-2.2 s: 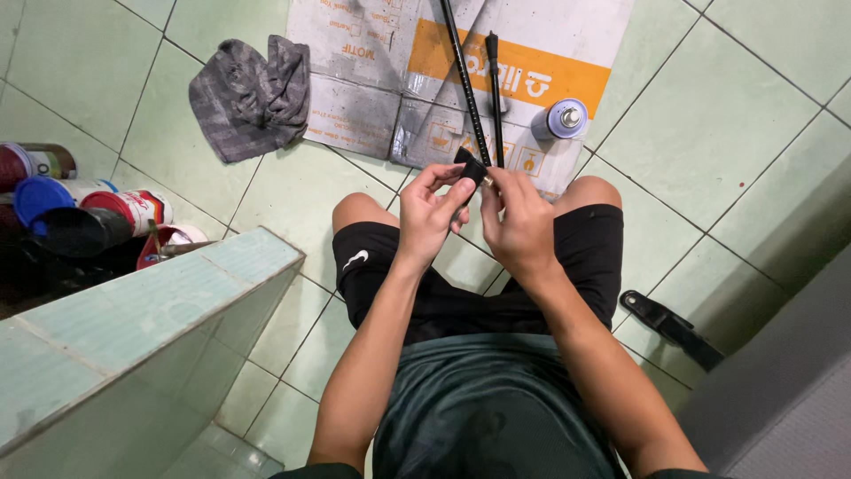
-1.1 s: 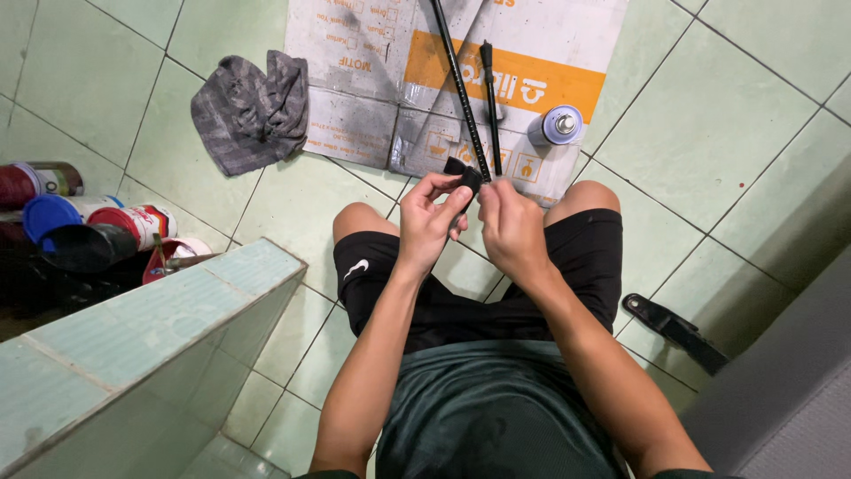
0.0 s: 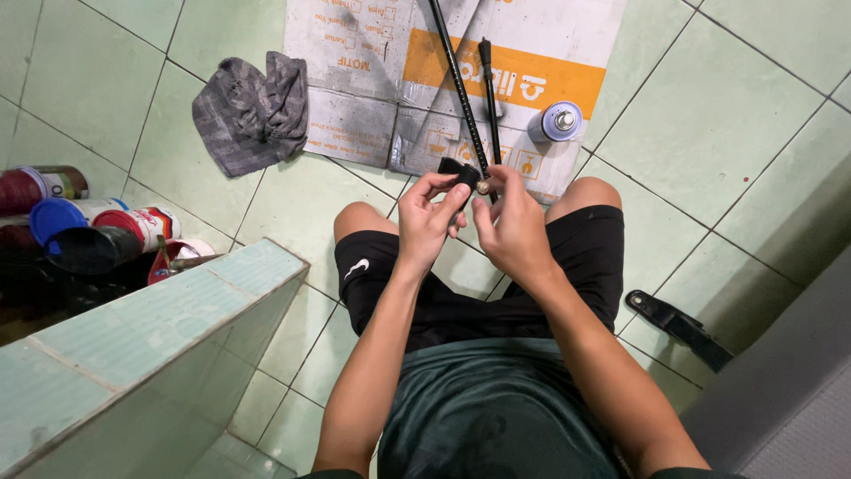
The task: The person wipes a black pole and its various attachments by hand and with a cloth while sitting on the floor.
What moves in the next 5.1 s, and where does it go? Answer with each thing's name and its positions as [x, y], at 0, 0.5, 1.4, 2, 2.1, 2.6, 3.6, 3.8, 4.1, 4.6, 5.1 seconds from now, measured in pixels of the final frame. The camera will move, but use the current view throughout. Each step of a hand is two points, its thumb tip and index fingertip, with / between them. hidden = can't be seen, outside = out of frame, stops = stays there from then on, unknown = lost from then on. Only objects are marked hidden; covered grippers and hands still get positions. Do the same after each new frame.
silver pole with black ends: [457, 177] [461, 179] [461, 176] [386, 253] [379, 256] [434, 196] [465, 242] [452, 237] [399, 290] [412, 250] [451, 235]
small brass nut: [483, 188] [485, 189] [489, 192] [501, 205] hidden hidden hidden hidden hidden hidden hidden
left hand: [464, 187]/[461, 179] [468, 189]/[464, 182] [469, 187]/[466, 179] [391, 163]/[391, 161] [381, 171]/[380, 169] [434, 202]/[433, 199] [465, 247]/[464, 244] [452, 241]/[452, 234] [421, 233]/[422, 224] [434, 180]/[443, 178] [487, 183]/[493, 179]
right hand: [480, 201]/[490, 172] [493, 186]/[486, 181] [483, 199]/[496, 176] [500, 211]/[504, 201] [491, 231]/[497, 233] [488, 257]/[500, 245] [533, 248]/[534, 247] [495, 235]/[499, 232] [484, 201]/[488, 196] [495, 166]/[499, 162] [497, 195]/[492, 183]

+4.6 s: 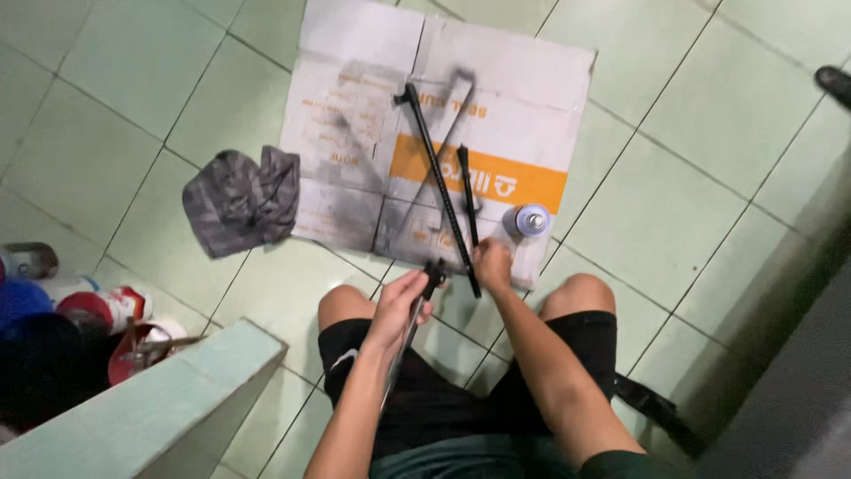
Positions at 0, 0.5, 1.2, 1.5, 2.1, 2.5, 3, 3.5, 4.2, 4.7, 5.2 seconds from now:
silver pole with black ends: [403, 343] [440, 326] [395, 351] [404, 353] [395, 367] [387, 371] [391, 369] [408, 325] stops
spray can: [528, 221] [528, 221] [528, 221] [528, 221] [528, 221] [523, 217] [487, 286] [479, 297] stops
left hand: [425, 275]/[433, 272] [474, 277]/[478, 272] [420, 272]/[430, 274] [435, 278]/[441, 282] [413, 307]/[423, 319] [405, 305]/[416, 308] [410, 301]/[420, 304] stops
right hand: [477, 251]/[480, 247] [482, 284]/[477, 272] [472, 280]/[474, 276] [441, 275]/[448, 258] [507, 242]/[551, 240] [510, 225]/[548, 193] [469, 299]/[482, 254] [460, 309]/[468, 275] [459, 311]/[463, 281] [461, 312]/[467, 281] [463, 311]/[473, 278]

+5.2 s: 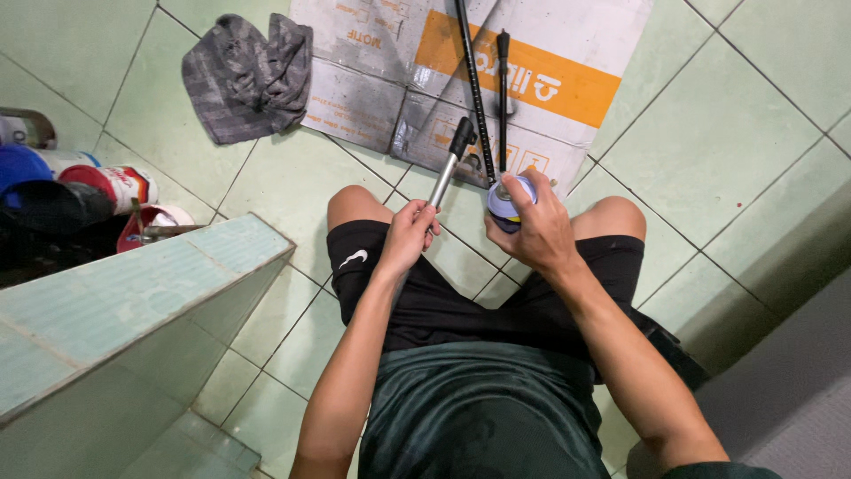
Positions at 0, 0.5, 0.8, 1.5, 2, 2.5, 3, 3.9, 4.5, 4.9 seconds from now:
silver pole with black ends: [424, 229] [403, 272] [402, 275] [405, 276] [427, 214] [404, 278] [403, 284] [434, 210] stops
spray can: [509, 202] [508, 207] [509, 207] [517, 206] [513, 205] [504, 208] [497, 210] [510, 195] [524, 182] [541, 200]
left hand: [431, 207]/[439, 211] [428, 207]/[436, 210] [428, 207]/[438, 211] [425, 205]/[440, 213] [434, 210]/[433, 212] [437, 208]/[428, 211] [436, 207]/[437, 210] [445, 208]/[434, 211] stops
right hand: [486, 214]/[504, 174] [485, 221]/[501, 181] [485, 223]/[502, 181] [493, 220]/[514, 173] [492, 222]/[507, 177] [483, 226]/[494, 182] [474, 227]/[483, 184] [488, 210]/[502, 162] [500, 198]/[517, 143] [513, 209]/[532, 150]

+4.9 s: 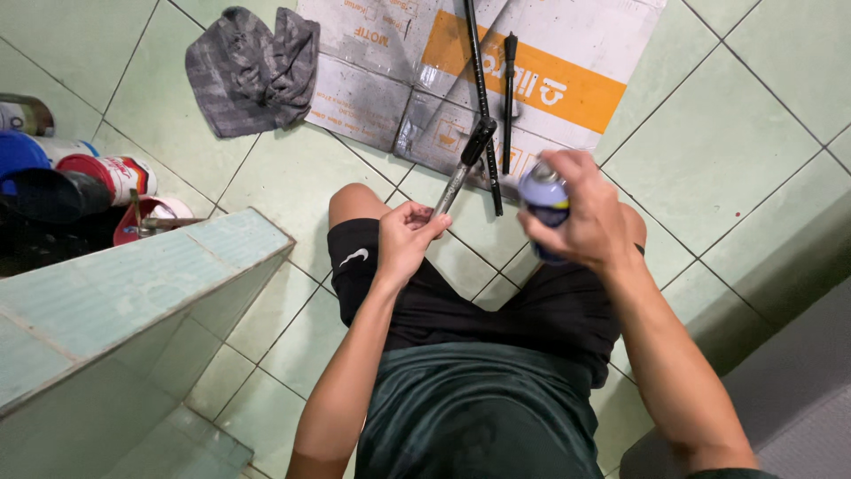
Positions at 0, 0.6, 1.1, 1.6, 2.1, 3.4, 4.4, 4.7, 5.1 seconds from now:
silver pole with black ends: [437, 213] [436, 233] [426, 207] [403, 267] [376, 129] [364, 150] [365, 141] stops
long black perforated pole: [480, 82] [480, 82] [480, 82] [480, 82] [480, 82] [480, 82] [477, 80] [486, 71] [463, 94]
spray can: [547, 206] [572, 215] [577, 188] [580, 148] [577, 148] [576, 149] stops
left hand: [450, 217]/[438, 216] [450, 241]/[437, 237] [428, 209]/[431, 214] [426, 182]/[437, 197] [411, 90]/[408, 91] [397, 105]/[386, 108] [433, 167]/[417, 149] [475, 177]/[460, 164] outside
right hand: [519, 214]/[539, 156] [546, 224]/[564, 155] [556, 195]/[628, 120] [560, 161]/[610, 111] [558, 156]/[609, 120] [556, 172]/[610, 139] [493, 204]/[502, 203] [492, 211]/[490, 210] [477, 263]/[474, 258]

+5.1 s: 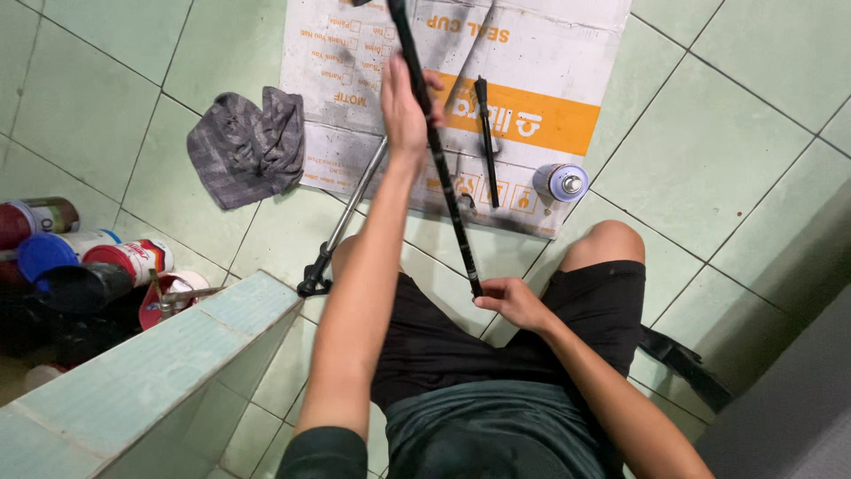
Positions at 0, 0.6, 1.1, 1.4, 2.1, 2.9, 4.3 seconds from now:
long black perforated pole: [436, 146] [402, 270] [455, 274] [468, 273] [425, 352] [485, 275] [424, 360]
left hand: [398, 60]/[418, 56] [455, 200]/[454, 184] [469, 275]/[462, 257] [472, 259]/[475, 242] [480, 280]/[478, 274] [486, 285]/[497, 268] [499, 285]/[498, 278]
right hand: [475, 302]/[472, 297] [546, 205]/[608, 187] [475, 248]/[483, 236] [483, 263]/[483, 266] [491, 287]/[490, 296] [513, 281]/[516, 293] [506, 300]/[506, 306]

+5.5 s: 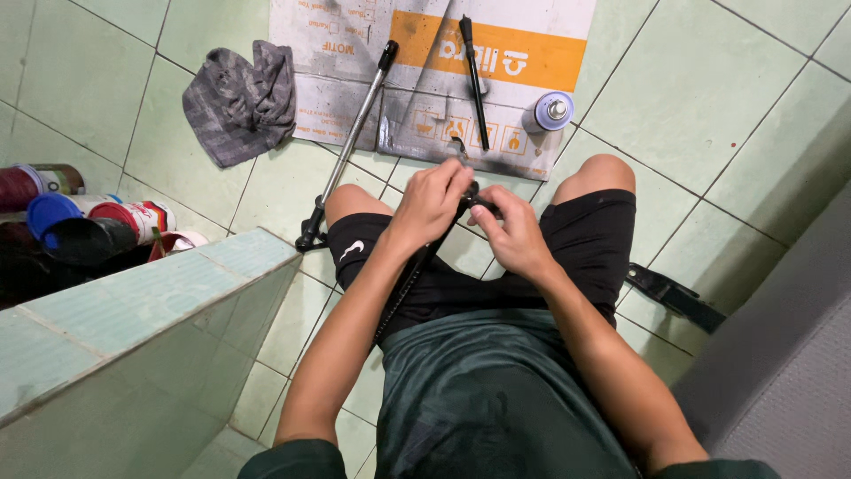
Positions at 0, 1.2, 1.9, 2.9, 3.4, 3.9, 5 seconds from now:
long black perforated pole: [411, 277] [411, 274] [407, 280] [415, 272] [415, 270] [419, 265] [421, 262]
left hand: [469, 171]/[458, 187] [464, 189]/[466, 180] [465, 192]/[461, 192] [472, 164]/[445, 209] [471, 167]/[447, 203] [475, 181]/[480, 174] [477, 161]/[458, 201]
right hand: [473, 206]/[472, 212] [480, 196]/[482, 207] [475, 204]/[481, 214] [480, 199]/[486, 209] [480, 196]/[483, 205] [486, 187]/[494, 198] [481, 192]/[490, 202]

